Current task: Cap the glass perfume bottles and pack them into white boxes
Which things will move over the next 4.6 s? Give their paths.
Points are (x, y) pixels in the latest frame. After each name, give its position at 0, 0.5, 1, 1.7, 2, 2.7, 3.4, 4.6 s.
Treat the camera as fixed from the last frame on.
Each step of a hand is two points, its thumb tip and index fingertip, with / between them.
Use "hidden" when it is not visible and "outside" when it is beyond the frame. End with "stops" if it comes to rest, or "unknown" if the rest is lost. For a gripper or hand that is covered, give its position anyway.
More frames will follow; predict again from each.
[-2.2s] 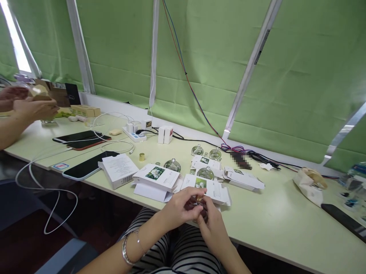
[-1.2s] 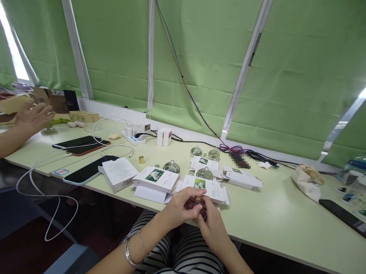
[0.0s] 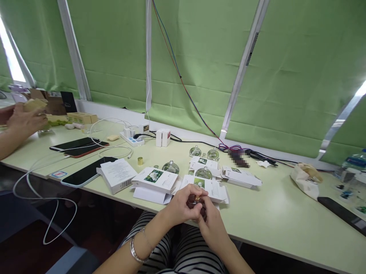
gold bottle cap: (140, 161) (140, 161) (140, 161) (190, 180) (198, 194) (197, 202) (197, 197) (195, 198)
left hand: (198, 205)/(200, 196) (188, 187)/(192, 172) (152, 159)/(152, 157) (189, 177)/(190, 173) (198, 200)/(202, 190) (199, 207)/(205, 194) (162, 179)/(166, 164) (97, 154)/(95, 154)

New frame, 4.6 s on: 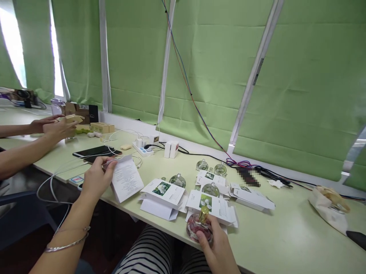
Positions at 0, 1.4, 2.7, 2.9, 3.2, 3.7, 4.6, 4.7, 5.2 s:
round pink glass perfume bottle: (200, 228) (259, 224) (202, 206) (201, 206) (200, 210) (199, 213) (196, 213) (196, 213) hidden
gold bottle cap: (204, 214) (298, 231) (210, 196) (208, 197) (206, 203) (205, 206) (201, 212) stops
white perfume box: (126, 179) (202, 216) (197, 222) (196, 226) (196, 230) (197, 229) (198, 227) (198, 227) (198, 224)
left hand: (116, 161)/(114, 161) (187, 216)/(194, 219) (182, 221)/(194, 222) (182, 219)/(195, 222) (182, 222)/(194, 226) (184, 223)/(193, 224) (188, 222)/(194, 222) (188, 222)/(195, 221) (188, 218)/(194, 218)
right hand: (201, 229)/(201, 215) (261, 230)/(265, 214) (210, 210)/(212, 186) (211, 210)/(209, 188) (211, 215)/(208, 198) (210, 211)/(207, 206) (207, 214)/(201, 212) (207, 214)/(200, 213) (213, 220)/(204, 207)

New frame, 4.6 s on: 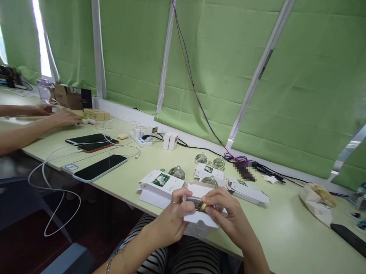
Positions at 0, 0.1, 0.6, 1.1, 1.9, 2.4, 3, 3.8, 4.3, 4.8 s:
left hand: (187, 214)/(194, 215) (187, 214)/(195, 214) (187, 211)/(194, 212) (186, 203)/(190, 199) (190, 217)/(191, 220) (189, 217)/(192, 222) (188, 213)/(193, 216) (187, 208)/(193, 206) (188, 209)/(195, 208) (187, 209)/(188, 195)
right hand: (207, 208)/(201, 206) (207, 208)/(200, 207) (213, 214)/(204, 201) (217, 207)/(216, 210) (212, 229)/(206, 221) (218, 226)/(197, 216) (222, 226)/(217, 207) (215, 209)/(211, 205) (218, 210)/(213, 211) (215, 197)/(213, 185)

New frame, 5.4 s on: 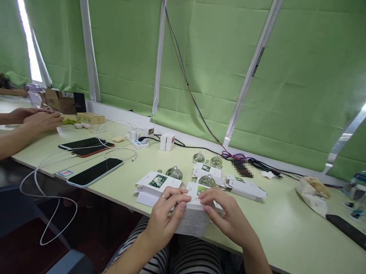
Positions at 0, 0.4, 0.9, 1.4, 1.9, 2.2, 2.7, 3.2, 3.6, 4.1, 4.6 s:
white perfume box: (193, 216) (193, 216) (191, 216) (192, 215) (193, 215) (194, 216) (194, 215) (194, 216) (195, 216) (198, 227) (187, 140)
left hand: (181, 203)/(190, 199) (181, 202)/(186, 199) (180, 199)/(178, 197) (179, 200)/(183, 199) (183, 202)/(187, 203) (182, 203)/(189, 201) (183, 201)/(189, 199) (182, 203)/(189, 202) (185, 210)/(187, 206) (198, 240)/(205, 214) (192, 146)/(197, 128)
right hand: (206, 207)/(201, 207) (205, 205)/(202, 207) (199, 200)/(197, 204) (200, 202)/(198, 207) (200, 202)/(197, 207) (204, 202)/(197, 204) (207, 200)/(204, 203) (207, 203)/(206, 208) (212, 217)/(204, 209) (208, 235)/(204, 228) (246, 215)/(241, 209)

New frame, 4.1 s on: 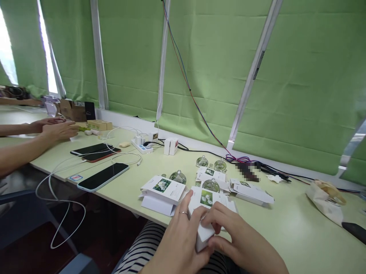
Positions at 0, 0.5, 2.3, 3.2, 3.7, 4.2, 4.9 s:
white perfume box: (201, 232) (190, 144) (179, 147) stops
left hand: (202, 246)/(209, 219) (194, 150)/(199, 132) (169, 191)/(176, 164) (160, 203)/(172, 178) (158, 206)/(173, 179) (155, 204)/(172, 179) (160, 202)/(175, 182)
right hand: (213, 240)/(208, 233) (250, 220)/(245, 213) (244, 212)/(239, 211) (238, 203)/(235, 204) (240, 204)/(236, 205) (238, 205)/(233, 207) (241, 204)/(236, 205)

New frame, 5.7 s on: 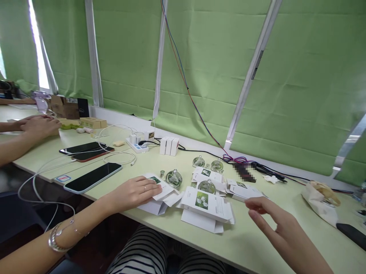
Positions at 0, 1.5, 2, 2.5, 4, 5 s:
white perfume box with green picture: (153, 189) (183, 225) (183, 228) (183, 228) (176, 230) (175, 230)
left hand: (150, 192)/(162, 193) (185, 252)/(197, 225) (191, 263)/(200, 217) (190, 263)/(198, 223) (193, 273)/(201, 217) (188, 273)/(199, 226)
right hand: (250, 210)/(246, 207) (218, 232)/(211, 226) (217, 255)/(204, 229) (207, 254)/(205, 233) (211, 252)/(203, 230) (212, 243)/(205, 235)

